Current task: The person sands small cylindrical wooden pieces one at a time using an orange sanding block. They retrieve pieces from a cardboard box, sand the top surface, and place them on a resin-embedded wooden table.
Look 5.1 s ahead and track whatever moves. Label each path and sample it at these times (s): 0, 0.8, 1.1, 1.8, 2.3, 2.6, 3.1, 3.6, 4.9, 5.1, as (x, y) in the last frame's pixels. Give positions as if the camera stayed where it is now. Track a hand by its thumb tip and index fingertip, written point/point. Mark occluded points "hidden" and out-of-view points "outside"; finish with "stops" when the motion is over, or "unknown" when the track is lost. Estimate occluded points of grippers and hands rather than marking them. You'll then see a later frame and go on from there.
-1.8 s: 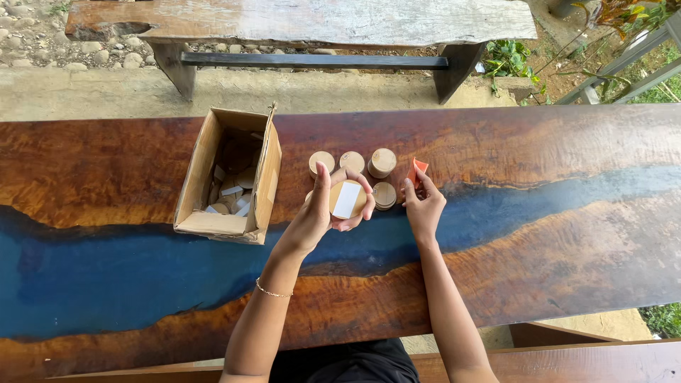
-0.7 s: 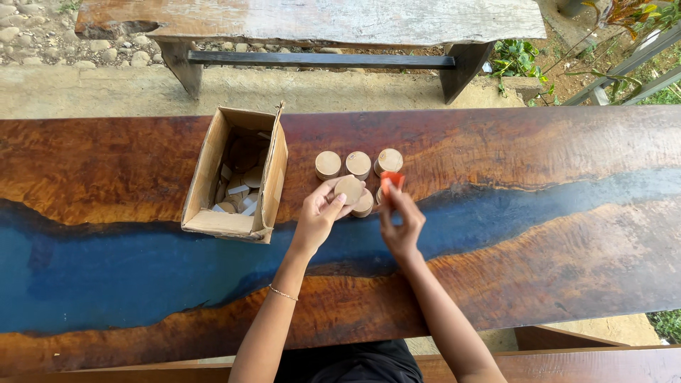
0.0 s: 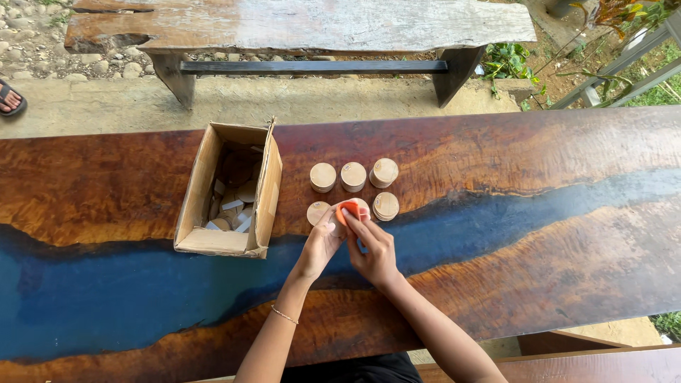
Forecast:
folded orange sandpaper: (347, 211) (344, 217) (335, 221) (332, 224) (336, 221) (350, 211) (333, 224) (334, 224) (341, 218) (333, 223)
left hand: (336, 225)/(353, 202) (320, 209)/(354, 201) (319, 208)/(352, 204) (318, 205)/(353, 200) (323, 205)/(354, 199) (315, 208)/(349, 202) (316, 207)/(352, 200) (319, 206)/(354, 198) (325, 208)/(357, 201) (316, 206)/(355, 197)
right hand: (348, 227)/(339, 213) (347, 232)/(335, 222) (338, 237)/(326, 229) (338, 238)/(325, 228) (340, 236)/(328, 226) (354, 226)/(343, 213) (337, 238)/(326, 229) (338, 239)/(325, 228) (345, 234)/(332, 222) (337, 236)/(326, 227)

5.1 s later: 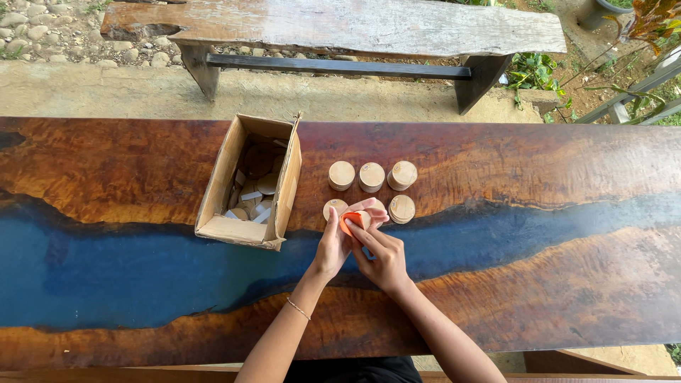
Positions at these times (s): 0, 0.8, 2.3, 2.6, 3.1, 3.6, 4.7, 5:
folded orange sandpaper: (350, 221) (365, 213) (371, 210) (389, 204) (401, 204) (459, 182) (423, 190) (424, 190)
light wooden disc with white label: (361, 220) (354, 224) (359, 223) (362, 224) (371, 222) (428, 192) (343, 168) (346, 171)
left hand: (333, 204)/(372, 197) (330, 205)/(372, 198) (349, 212)/(371, 202) (353, 214)/(372, 200) (356, 217)/(377, 198) (330, 220)/(358, 224) (353, 182)/(341, 155) (356, 185)/(344, 159)
right hand: (353, 235)/(343, 225) (365, 228)/(356, 214) (375, 225)/(363, 211) (385, 218)/(382, 205) (385, 218)/(399, 199) (443, 192)/(458, 180) (411, 203)/(421, 188) (413, 203)/(421, 189)

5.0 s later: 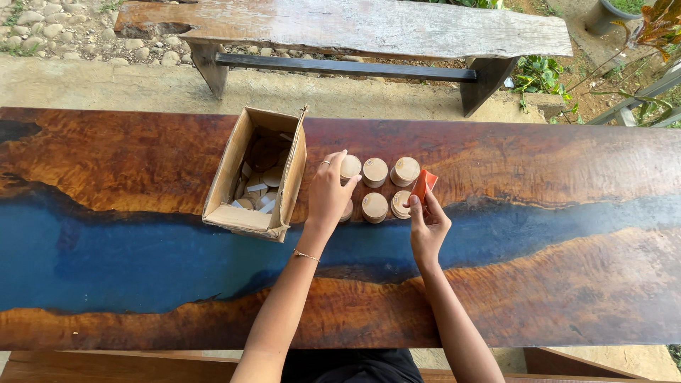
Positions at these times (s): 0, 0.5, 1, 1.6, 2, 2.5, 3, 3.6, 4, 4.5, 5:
folded orange sandpaper: (425, 184) (425, 183) (424, 184) (418, 185) (417, 185) (414, 185) (414, 186) (376, 199) (381, 195) (388, 191) (380, 196)
thin light wooden disc: hidden hidden hidden hidden (275, 145) (291, 142) (354, 183) (370, 204) stops
left hand: (358, 179)/(347, 153) (380, 198)/(385, 187) (272, 171)/(274, 164) (270, 181)/(271, 174) (263, 141)/(268, 137) (294, 149)/(283, 138) (338, 189)/(351, 186) (369, 215)/(374, 193) (371, 217)/(372, 192) (364, 213)/(367, 190) (367, 212)/(370, 189)
right hand: (413, 197)/(422, 183) (414, 196)/(424, 182) (414, 197)/(423, 183) (408, 197)/(418, 184) (407, 198)/(416, 182) (405, 198)/(415, 184) (404, 199)/(412, 185) (372, 217)/(371, 201) (381, 210)/(377, 197) (387, 206)/(383, 192) (380, 210)/(375, 196)

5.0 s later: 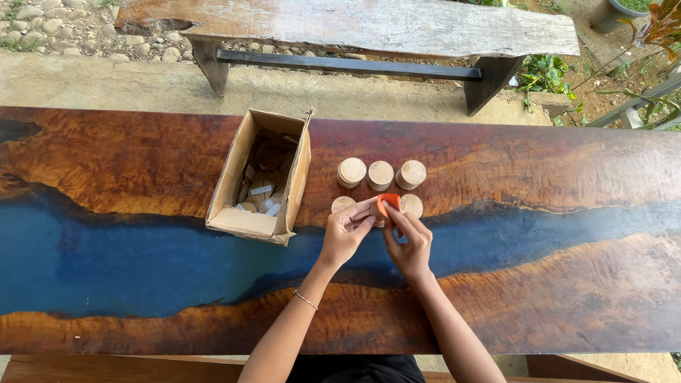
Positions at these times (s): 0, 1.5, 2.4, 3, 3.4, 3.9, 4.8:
folded orange sandpaper: (388, 203) (386, 203) (403, 198) (402, 198) (392, 200) (401, 199) (382, 205)
right hand: (388, 217)/(384, 204) (382, 221)/(377, 206) (399, 213)/(396, 199) (397, 212)/(396, 197) (389, 216)/(385, 202) (396, 216)/(395, 201) (382, 222)/(376, 208)

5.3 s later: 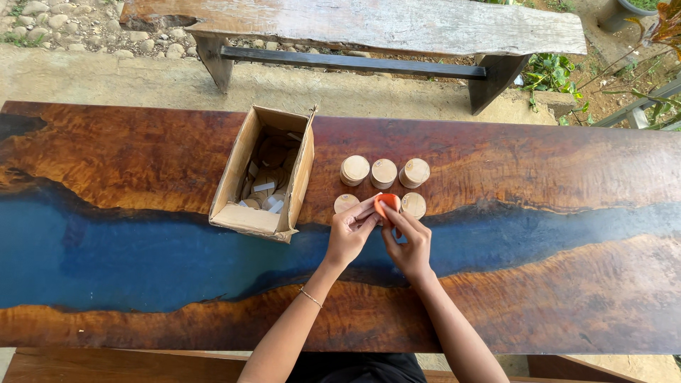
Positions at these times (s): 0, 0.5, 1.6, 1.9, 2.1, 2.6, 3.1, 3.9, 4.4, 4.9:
folded orange sandpaper: (387, 203) (388, 206) (434, 193) (433, 193) (433, 192) (441, 194) (437, 194) (433, 194) stops
thin light wooden disc: (379, 206) (379, 209) (358, 170) stops
left hand: (379, 215)/(380, 194) (380, 216)/(381, 196) (368, 186)/(368, 157) (363, 185)/(368, 162) (370, 186)/(365, 149) (259, 164)/(273, 158) (275, 211)/(278, 188) (277, 169)/(277, 139) (262, 168)/(273, 159) (260, 183)/(267, 182)
right hand: (386, 218)/(381, 206) (388, 221)/(382, 209) (423, 205)/(428, 192) (423, 206)/(427, 191) (423, 204)/(428, 190) (429, 204)/(437, 190) (426, 204)/(432, 191) (424, 205)/(428, 192) stops

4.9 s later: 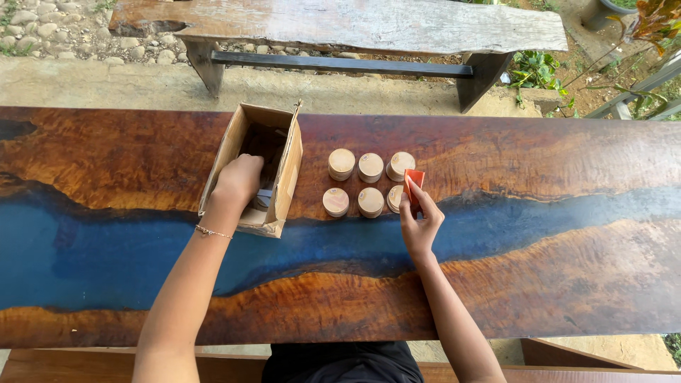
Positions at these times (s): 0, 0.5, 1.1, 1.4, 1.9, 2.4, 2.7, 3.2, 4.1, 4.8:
folded orange sandpaper: (414, 182) (412, 183) (410, 182) (411, 182) (413, 181) (411, 184) (390, 196) (375, 196) (361, 200) (371, 193)
thin wooden disc with knot: hidden (263, 157) (278, 152) (327, 176) (373, 205) (369, 202) (367, 202) (364, 203) (356, 203) (365, 202)
left hand: (250, 177)/(256, 176) (258, 158)/(255, 158) (278, 162)/(279, 178) (325, 175)/(326, 180) (388, 219)/(383, 205) (374, 213)/(365, 194) (370, 207)/(368, 192) (369, 212)/(370, 195) (363, 211)/(366, 194) (364, 210)/(368, 189)
right hand: (406, 194)/(409, 180) (403, 194)/(407, 180) (402, 193)/(405, 180) (403, 192)/(406, 181) (404, 193)/(407, 181) (402, 196)/(406, 182) (385, 210)/(383, 197) (377, 211)/(370, 199) (371, 211)/(360, 203) (371, 208)/(365, 195)

